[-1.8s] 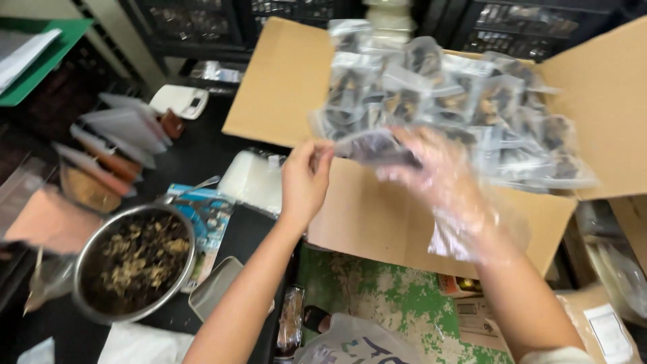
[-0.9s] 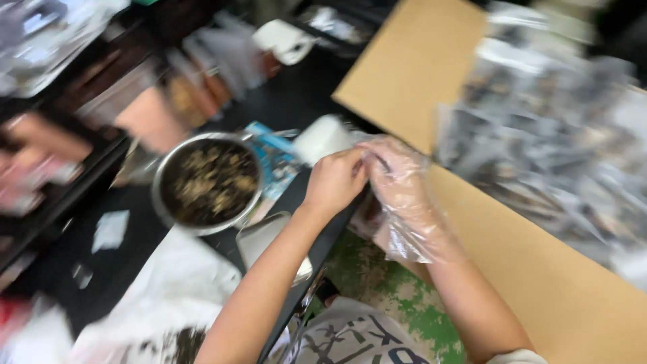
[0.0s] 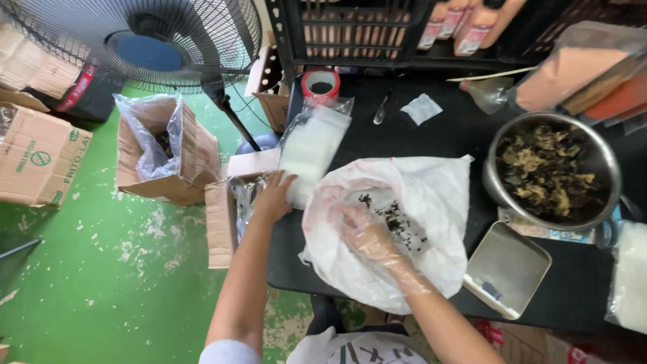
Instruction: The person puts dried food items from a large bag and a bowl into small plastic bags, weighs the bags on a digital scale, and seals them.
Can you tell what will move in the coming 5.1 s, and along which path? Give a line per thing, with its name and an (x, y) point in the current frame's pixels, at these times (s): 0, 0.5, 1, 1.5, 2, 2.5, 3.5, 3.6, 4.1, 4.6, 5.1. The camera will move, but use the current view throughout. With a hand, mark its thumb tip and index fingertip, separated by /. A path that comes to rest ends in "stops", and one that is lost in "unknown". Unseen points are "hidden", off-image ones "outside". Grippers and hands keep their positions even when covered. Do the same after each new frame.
frosted zip pouch: hidden hidden (328, 187) (342, 176) (346, 199) (367, 233) (367, 238) (368, 239) (373, 225) (391, 213) (416, 232)
left hand: (289, 209)/(294, 176) (295, 197)/(298, 193) (334, 210)/(332, 206) (361, 222)/(363, 224) (374, 234)/(365, 226) (323, 212)/(327, 211) (316, 210)/(337, 214) (319, 211)/(336, 217) (327, 216)/(329, 211) (349, 203)/(351, 206) (413, 251)/(424, 203)
right hand: (338, 226)/(336, 208) (333, 219)/(333, 202) (344, 199)/(345, 207) (368, 215)/(366, 216) (370, 228)/(373, 230) (399, 276)/(399, 241) (394, 276)/(387, 260) (394, 277)/(387, 267) (403, 257)/(395, 240) (426, 243)/(423, 223) (417, 232)/(413, 223)

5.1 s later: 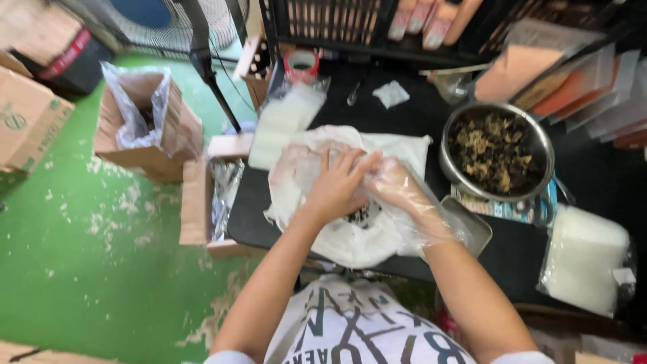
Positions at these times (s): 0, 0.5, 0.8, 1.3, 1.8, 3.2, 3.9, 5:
frosted zip pouch: (364, 180) (354, 154) (449, 142) (486, 157) (484, 175) (480, 263) (476, 258) (469, 251)
large clump of dried mushrooms: hidden hidden hidden (540, 132) (521, 162) (510, 214) (517, 197) (514, 196)
left hand: (362, 200)/(371, 152) (369, 164)/(356, 126) (463, 158)/(450, 109) (496, 177)/(490, 142) (493, 191)/(484, 157) (481, 231)/(489, 206) (472, 217)/(485, 203) (462, 205)/(479, 193)
right hand: (364, 178)/(362, 172) (404, 167)/(407, 159) (472, 155)/(477, 150) (550, 129)/(547, 120) (516, 156)/(521, 144) (497, 203)/(504, 208) (515, 175)/(507, 174) (508, 196)/(482, 177)

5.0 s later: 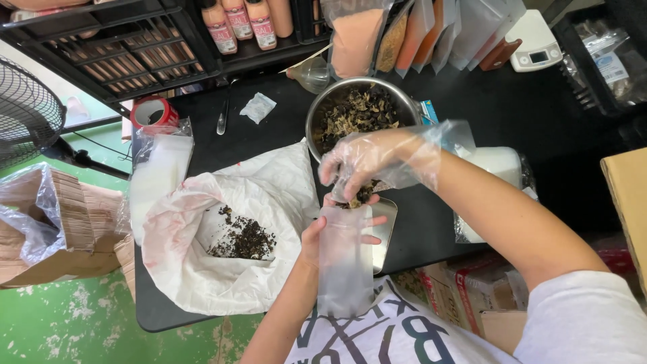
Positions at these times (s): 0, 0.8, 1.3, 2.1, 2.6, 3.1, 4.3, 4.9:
frosted zip pouch: (346, 260) (349, 263) (348, 267) (347, 270) (346, 274) (352, 277) (329, 268) (366, 270)
large clump of dried mushrooms: (356, 194) (361, 205) (353, 209) (352, 214) (343, 219) (351, 226) (344, 224) (365, 237)
left hand: (322, 217)/(340, 194) (331, 214)/(349, 194) (330, 212)/(363, 195) (327, 224)/(353, 194) (327, 229)/(324, 226) (338, 229)/(334, 231) (328, 221)/(323, 224) (347, 232)/(341, 232)
right hand: (345, 200)/(324, 184) (355, 213)/(342, 207) (358, 217)/(341, 215) (361, 222)/(341, 221) (346, 225)/(325, 205) (353, 227)/(336, 211) (351, 234)/(333, 221) (367, 233)/(355, 224)

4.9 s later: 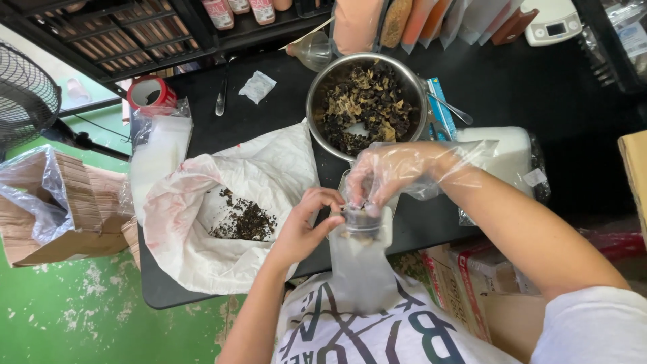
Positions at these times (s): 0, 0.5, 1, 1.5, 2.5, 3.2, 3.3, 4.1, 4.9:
frosted zip pouch: (362, 256) (363, 262) (356, 257) (346, 250) (343, 256) (356, 251) (369, 241) (346, 242) (348, 272)
large clump of dried mushrooms: (362, 222) (363, 232) (356, 232) (345, 212) (344, 237) (356, 242) (365, 234) (347, 235) (346, 288)
left hand: (344, 217)/(338, 217) (343, 215)/(340, 217) (335, 205)/(339, 204) (335, 210)/(340, 168) (323, 200)/(322, 205) (331, 197)/(332, 201) (330, 195)/(331, 200) (326, 238)/(333, 236) (335, 222)/(334, 229)
right hand: (363, 218)/(352, 209) (378, 222)/(366, 215) (358, 207)/(347, 205) (338, 192)/(318, 180) (340, 214)/(332, 204) (349, 196)/(345, 202) (352, 186)/(347, 196) (370, 251)/(332, 211) (386, 280)/(361, 249)

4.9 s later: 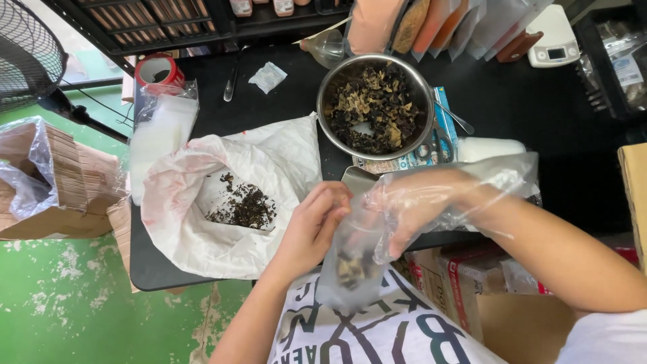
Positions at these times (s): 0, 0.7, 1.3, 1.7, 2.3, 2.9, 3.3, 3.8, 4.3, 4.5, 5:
frosted zip pouch: (354, 255) (354, 251) (317, 206) (316, 204) (320, 197) (356, 201) (375, 222) (379, 235) (370, 242) (363, 242) (356, 238)
large clump of dried mushrooms: (352, 269) (346, 271) (329, 227) (327, 221) (332, 216) (351, 217) (370, 238) hidden hidden hidden hidden
small piece of dried mushroom: hidden hidden hidden hidden (362, 122) (366, 148) (375, 180) hidden hidden hidden hidden
left hand: (346, 204)/(344, 211) (372, 233)/(368, 201) (332, 218)/(328, 203) (328, 209)/(327, 203) (335, 202)/(328, 197) (367, 223)/(363, 207) (385, 250)/(385, 223) (384, 266)/(386, 228) (377, 243)/(372, 245) (369, 245)/(375, 237) (364, 244)/(366, 233)
right hand: (391, 265)/(366, 236) (392, 249)/(412, 248) (365, 142)/(359, 131) (378, 108)/(375, 113) (370, 133)/(360, 131) (369, 143)/(368, 144) (384, 171)/(373, 169) (383, 206)/(377, 203) (376, 146)/(360, 157) (358, 125)/(355, 120) (388, 94)/(370, 90)

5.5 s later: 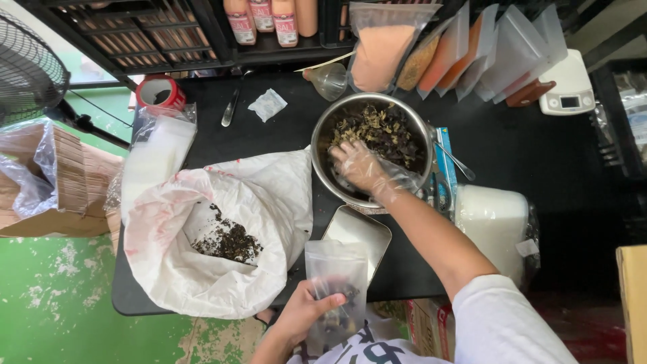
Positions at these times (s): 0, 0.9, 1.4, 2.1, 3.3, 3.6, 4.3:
frosted zip pouch: (337, 290) (348, 273) (349, 284) (351, 295) (335, 311) (329, 314) (245, 353)
pinch of dried mushrooms: (342, 159) (364, 229) (351, 250) hidden hidden hidden hidden
left hand: (345, 297)/(349, 281) (366, 293)/(357, 276) (369, 304)/(360, 279) (329, 258)/(332, 250) (324, 270)/(334, 249) (323, 289)/(311, 241) (216, 337)/(209, 290)
right hand: (340, 166)/(338, 162) (358, 229)/(353, 223) (347, 245)/(337, 238) (343, 248)/(337, 242) (322, 275)/(318, 283) (324, 281)/(322, 279) (238, 306)/(238, 307)

